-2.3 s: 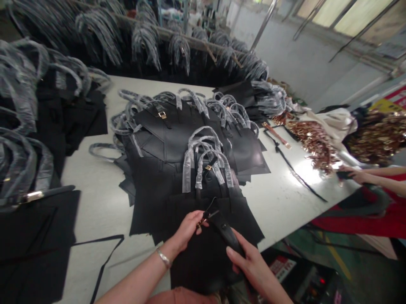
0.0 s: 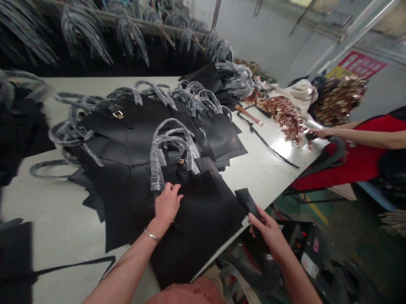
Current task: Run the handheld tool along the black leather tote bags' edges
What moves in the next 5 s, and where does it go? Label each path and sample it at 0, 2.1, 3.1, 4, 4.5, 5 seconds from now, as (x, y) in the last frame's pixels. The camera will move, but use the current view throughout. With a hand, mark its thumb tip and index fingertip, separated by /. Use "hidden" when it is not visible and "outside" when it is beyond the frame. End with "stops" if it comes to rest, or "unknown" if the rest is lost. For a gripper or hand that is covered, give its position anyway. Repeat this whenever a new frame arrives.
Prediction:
black handheld trimmer with hose: (251, 209) (298, 211) (209, 214) (194, 223) (196, 250) (193, 263)
black tote panel with handle and buckle: (193, 224) (218, 237) (200, 241) (200, 237) (206, 227) (207, 224)
left hand: (181, 194)/(180, 187) (188, 213)/(190, 223) (181, 220)/(186, 210) (174, 208)/(179, 207) stops
right hand: (249, 213)/(250, 203) (287, 217)/(289, 212) (206, 215)/(209, 207) (195, 234)/(195, 219) (193, 260)/(191, 239) (194, 272)/(189, 249)

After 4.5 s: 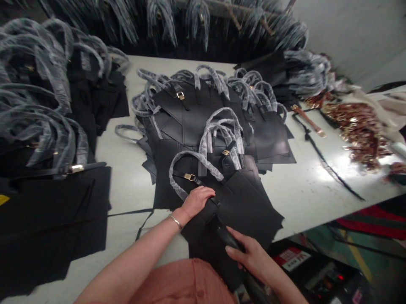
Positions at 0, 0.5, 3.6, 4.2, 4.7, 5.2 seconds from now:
black handheld trimmer with hose: (228, 239) (225, 250) (279, 224) (275, 205) (269, 195) (274, 185)
black tote panel with handle and buckle: (232, 221) (232, 219) (109, 178) (109, 178) (109, 178) hidden
black tote panel with handle: (203, 185) (203, 185) (203, 185) (231, 219) (230, 216) (237, 210)
right hand: (227, 247)/(223, 227) (227, 258)/(221, 236) (269, 227)/(281, 221) (270, 200)/(268, 197) (265, 190)/(263, 192) (268, 173)/(269, 176)

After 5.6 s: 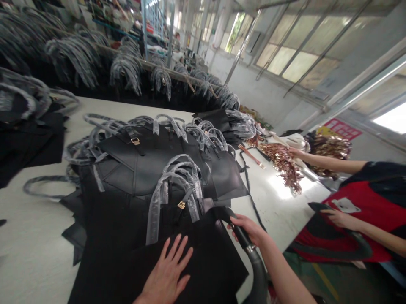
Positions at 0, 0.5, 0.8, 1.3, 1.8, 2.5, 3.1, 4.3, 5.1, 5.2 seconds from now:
black handheld trimmer with hose: (233, 224) (220, 209) (239, 226) (258, 300) outside outside outside outside outside outside
black tote panel with handle: (193, 270) (191, 267) (187, 279) (181, 291) (181, 294) (180, 287) (178, 290) (178, 285) (182, 276) (183, 275)
left hand: (184, 271)/(195, 249) (184, 272)/(195, 249) (190, 273)/(195, 248) (189, 274)/(194, 251) (189, 275)/(193, 252) (234, 270)/(234, 270) (238, 262)/(238, 266) (230, 269)/(233, 259) (230, 258)/(231, 249) (230, 259)/(228, 251)
right hand: (228, 216)/(228, 217) (216, 203)/(217, 203) (238, 230)/(236, 224) (252, 301)/(249, 287) outside outside outside outside/(267, 296) outside outside

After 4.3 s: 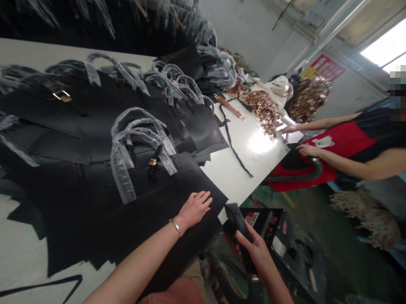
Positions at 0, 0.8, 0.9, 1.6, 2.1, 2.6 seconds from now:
black handheld trimmer with hose: (239, 226) (241, 235) (233, 238) (186, 196) (186, 190) (203, 180)
left hand: (209, 208)/(212, 200) (209, 201)/(210, 194) (209, 201)/(208, 195) (190, 241)/(193, 223) stops
right hand: (236, 230)/(239, 218) (239, 241)/(241, 228) (234, 246)/(236, 230) (179, 201)/(182, 186) (183, 194)/(188, 182) (197, 173)/(200, 175)

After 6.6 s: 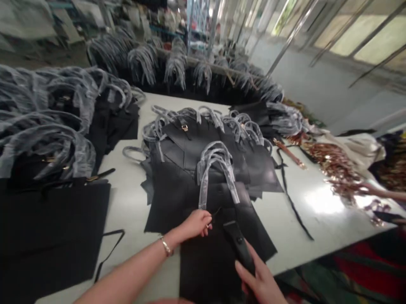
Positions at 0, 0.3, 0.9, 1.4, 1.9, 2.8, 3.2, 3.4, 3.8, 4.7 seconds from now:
black handheld trimmer with hose: (240, 245) (228, 255) (238, 249) (233, 245) (241, 244) (262, 258) (276, 272) (289, 282) (264, 270) (241, 251)
black tote panel with handle and buckle: (217, 249) (216, 258) (217, 258) (216, 258) (217, 257) (217, 248) (197, 236) (217, 258) (204, 260) (199, 257)
left hand: (210, 219)/(211, 228) (211, 240)/(216, 239) (214, 236)/(217, 238) (217, 244)/(218, 240) (203, 224)/(205, 215) (207, 207)/(213, 214) (224, 182)/(215, 200) (256, 201)/(249, 209) (219, 238)/(225, 236) (218, 239)/(223, 234)
right hand: (237, 264)/(239, 242) (226, 264)/(226, 244) (234, 261)/(236, 241) (230, 257)/(233, 241) (235, 254)/(242, 236) (257, 264)/(266, 253) (268, 277)/(278, 266) (279, 283)/(293, 276) (261, 280)/(264, 264) (237, 253)/(241, 240)

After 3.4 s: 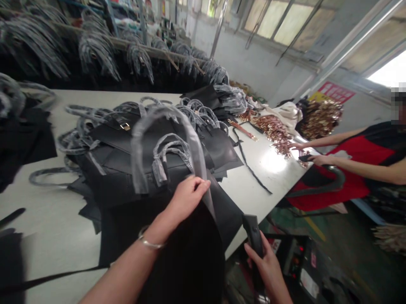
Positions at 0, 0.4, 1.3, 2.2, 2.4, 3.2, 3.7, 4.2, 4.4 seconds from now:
black handheld trimmer with hose: (254, 236) (234, 238) (213, 231) (199, 220) (198, 238) (168, 225) (206, 218) (212, 222) (209, 224)
black tote panel with handle and buckle: (178, 258) (181, 257) (175, 257) (182, 258) (183, 256) (187, 254) (181, 253) (177, 259) (172, 263)
left hand: (208, 184)/(206, 193) (192, 229)/(197, 225) (191, 231)/(195, 224) (187, 242)/(192, 233) (187, 244)/(191, 239) (188, 251)/(195, 241) (181, 210)/(180, 198) (166, 211)/(172, 203) (162, 221)/(163, 214)
right hand: (246, 242)/(257, 230) (232, 249)/(235, 232) (209, 235)/(212, 221) (195, 226)/(198, 211) (196, 245)/(194, 223) (167, 239)/(168, 214) (200, 228)/(209, 208) (206, 232)/(216, 214) (203, 233)/(213, 215)

